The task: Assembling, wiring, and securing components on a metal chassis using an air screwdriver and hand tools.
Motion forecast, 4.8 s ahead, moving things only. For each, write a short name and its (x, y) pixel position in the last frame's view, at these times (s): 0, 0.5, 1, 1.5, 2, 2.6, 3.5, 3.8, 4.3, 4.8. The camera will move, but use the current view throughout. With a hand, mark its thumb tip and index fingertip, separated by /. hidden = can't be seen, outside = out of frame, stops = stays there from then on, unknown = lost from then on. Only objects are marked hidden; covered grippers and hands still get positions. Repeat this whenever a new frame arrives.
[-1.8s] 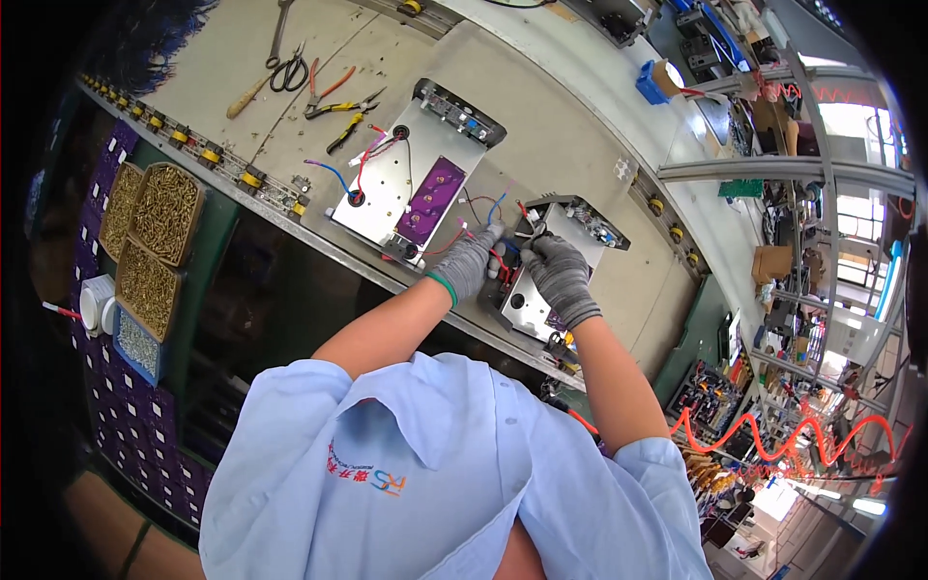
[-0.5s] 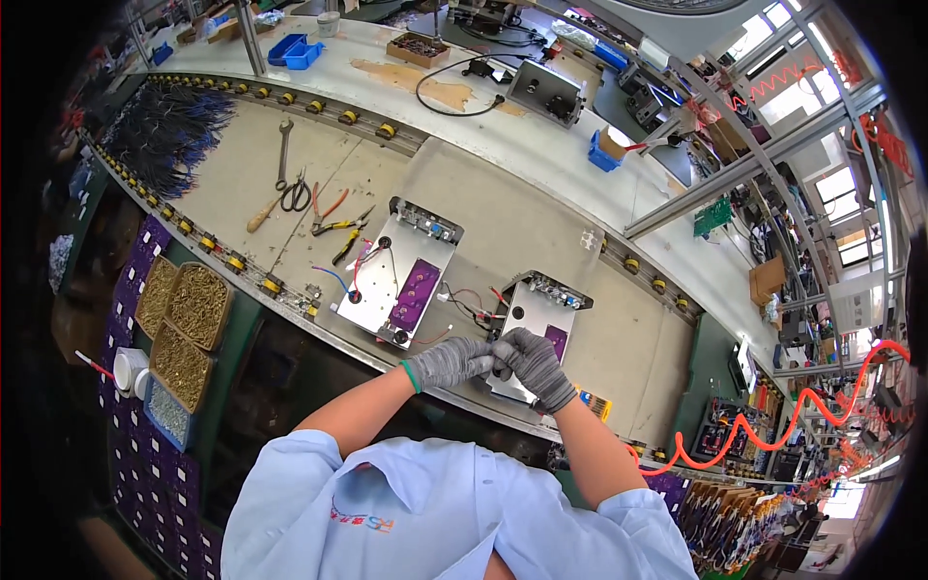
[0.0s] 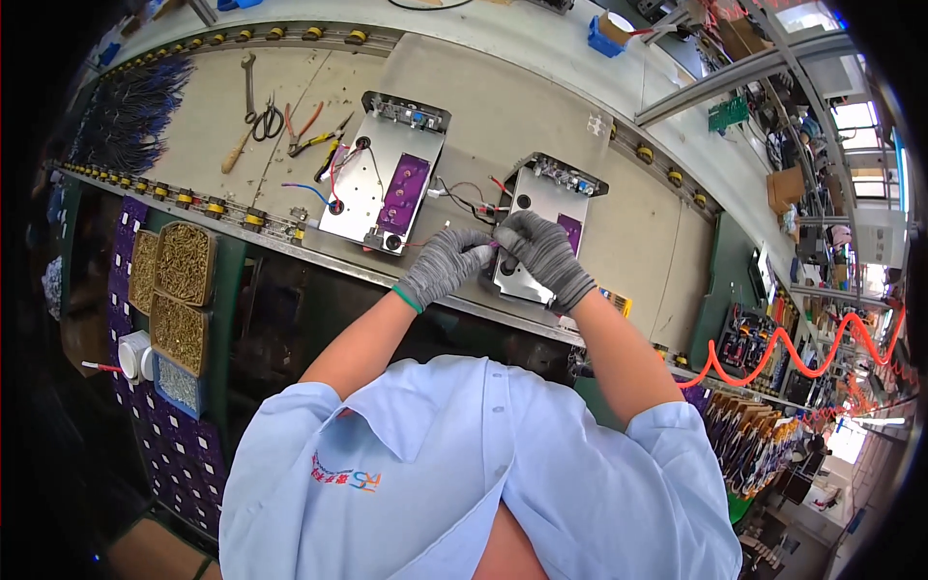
left hand: (490, 252)/(491, 243) (480, 263)/(478, 255) (501, 277)/(502, 276) (516, 247)/(507, 264) (528, 264)/(521, 257) (487, 219)/(476, 233) (521, 193)/(523, 189) (508, 197)/(510, 200) (519, 208)/(525, 210) (509, 203)/(519, 213)
right hand: (498, 234)/(504, 232) (523, 258)/(536, 246) (523, 298)/(538, 270) (513, 279)/(524, 266) (540, 264)/(541, 263) (523, 306)/(517, 294) (520, 173)/(532, 176) (543, 208)/(549, 216) (516, 252)/(543, 244) (511, 247)/(538, 236)

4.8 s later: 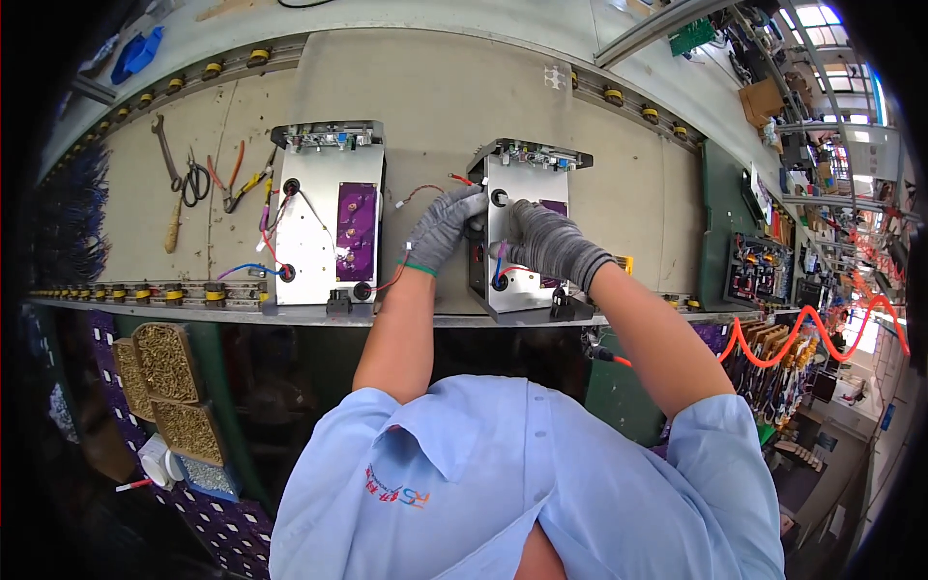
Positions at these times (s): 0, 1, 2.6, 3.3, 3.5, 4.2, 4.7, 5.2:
left hand: (479, 198)/(493, 204) (474, 204)/(469, 198) (485, 194)/(457, 190) (443, 190)/(440, 195) (454, 197)/(455, 207) (463, 189)/(445, 192) (454, 217)/(442, 217) (473, 190)/(475, 188)
right hand: (494, 251)/(521, 226) (530, 201)/(526, 212) (479, 229)/(488, 221) (510, 217)/(517, 214) (514, 230)/(519, 214) (438, 163)/(444, 157) (498, 169)/(504, 169) (499, 179)/(509, 174)

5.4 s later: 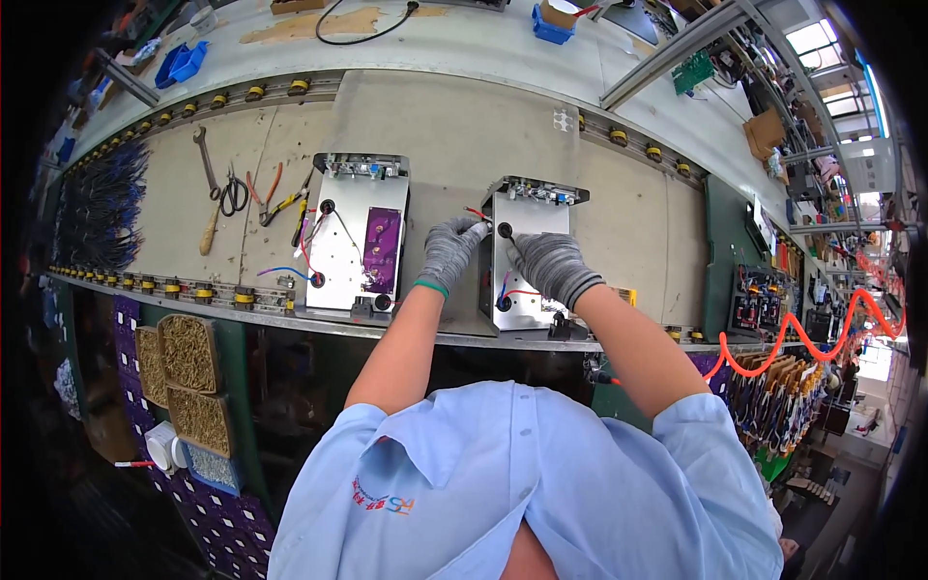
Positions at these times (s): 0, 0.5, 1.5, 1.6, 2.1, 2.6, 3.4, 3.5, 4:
left hand: (481, 227)/(478, 226) (498, 239)/(505, 234) (491, 218)/(471, 224) (481, 215)/(459, 225) (491, 246)/(487, 221) (483, 258)/(499, 226) (506, 232)/(504, 232) (493, 224)/(500, 232) (484, 216)/(490, 222)
right hand: (511, 252)/(524, 253) (504, 280)/(519, 282) (486, 275)/(486, 268) (484, 278)/(482, 271) (478, 236)/(475, 225) (492, 268)/(484, 247) (555, 233)/(555, 240) (555, 234)/(556, 242) (510, 334)/(519, 305)

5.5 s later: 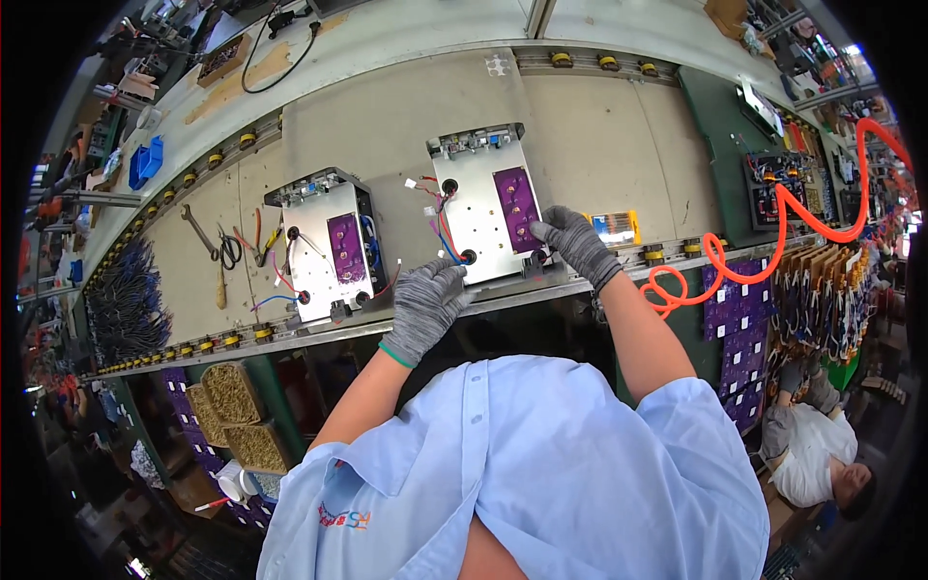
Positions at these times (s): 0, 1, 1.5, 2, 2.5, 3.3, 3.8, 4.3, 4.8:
air screwdriver with orange coiled hose: hidden (612, 281) (608, 310) (457, 358) (450, 364) (439, 437) (525, 419) (544, 399) (501, 414)
handful of small brass screws: hidden hidden hidden (219, 408) (215, 417) (284, 346) (464, 301) (479, 280) (436, 300)
left hand: (469, 297)/(462, 271) (473, 328)/(463, 289) (239, 415)/(235, 413) (225, 402)/(223, 404) (205, 416)/(204, 412) (255, 323)/(278, 327) (463, 277)/(478, 281) (480, 270)/(491, 279) (435, 284)/(447, 299)
right hand: (532, 224)/(541, 221) (595, 280)/(604, 266) (619, 314)/(632, 295) (468, 377)/(468, 354) (466, 385)/(463, 360) (424, 465)/(428, 442) (521, 454)/(518, 438) (543, 437)/(539, 413) (495, 451)/(499, 427)

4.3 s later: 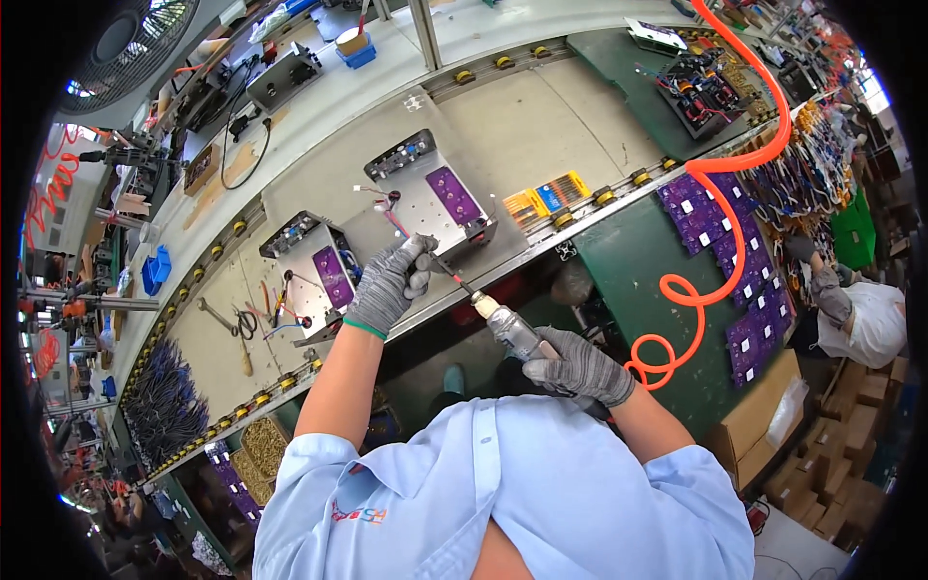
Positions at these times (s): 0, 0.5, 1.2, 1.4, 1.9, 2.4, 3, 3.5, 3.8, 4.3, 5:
air screwdriver with orange coiled hose: (519, 336) (483, 362) (479, 376) (482, 381) (491, 374) (482, 349) (477, 342) (475, 343) (484, 378) (476, 386) (508, 376)
handful of small brass screws: (423, 249) (398, 279) (398, 295) (411, 294) hidden hidden hidden (415, 282) (414, 291) (409, 294) (448, 273)
left hand: (420, 239)/(435, 247) (391, 265)/(407, 277) (404, 283)/(408, 298) (410, 279)/(421, 293) (415, 259)/(420, 279) (423, 244)/(422, 252) (420, 243)/(421, 250) (399, 258)/(415, 263) (410, 284)/(421, 279) (400, 280)/(414, 287) (442, 265)/(448, 274)
right hand: (528, 370)/(525, 356) (485, 397)/(491, 380) (481, 409)/(493, 388) (485, 416)/(488, 402) (492, 406)/(496, 394) (480, 374)/(486, 361) (474, 368)/(485, 356) (466, 364)/(477, 356) (478, 406)/(490, 391) (471, 419)/(481, 395) (513, 405)/(503, 390)

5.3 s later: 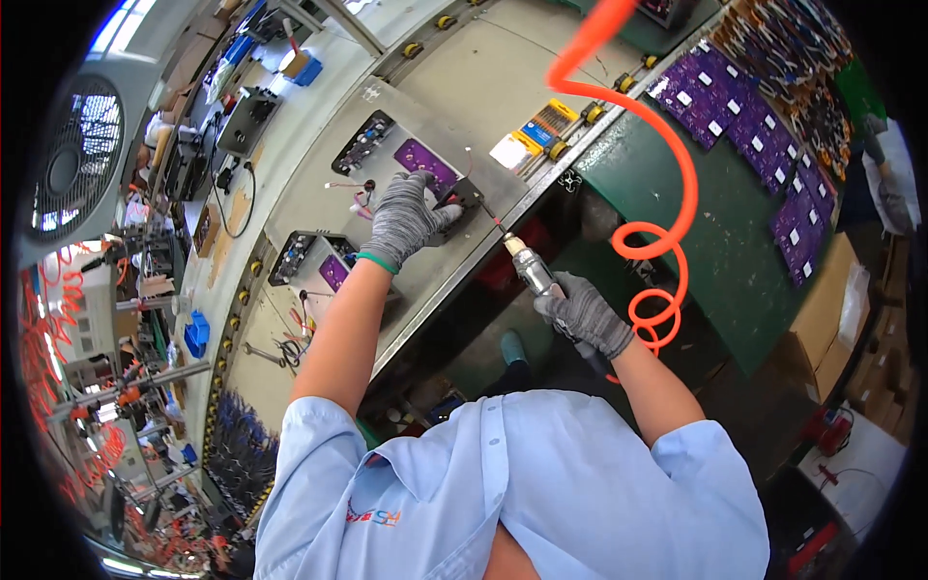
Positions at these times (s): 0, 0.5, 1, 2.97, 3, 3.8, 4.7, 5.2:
metal chassis with purple circuit board: (316, 275) (316, 275) (316, 275) (316, 275) (316, 275) (336, 269) stops
air screwdriver with orange coiled hose: (539, 280) (535, 261) (542, 254) (424, 419) (422, 419) (448, 355) (445, 370) (424, 384)
left hand: (455, 211)/(429, 182) (449, 210)/(421, 180) (455, 208)/(422, 188) (328, 355)/(352, 355) (327, 357)/(351, 356) (340, 309)/(349, 318) (337, 312)/(351, 315) (344, 313)/(354, 324)
right hand: (536, 303)/(541, 295) (539, 288)/(541, 274) (547, 272)/(548, 272) (424, 440)/(430, 423) (423, 440)/(431, 432) (445, 377)/(451, 366) (447, 395)/(453, 379) (424, 407)/(427, 381)

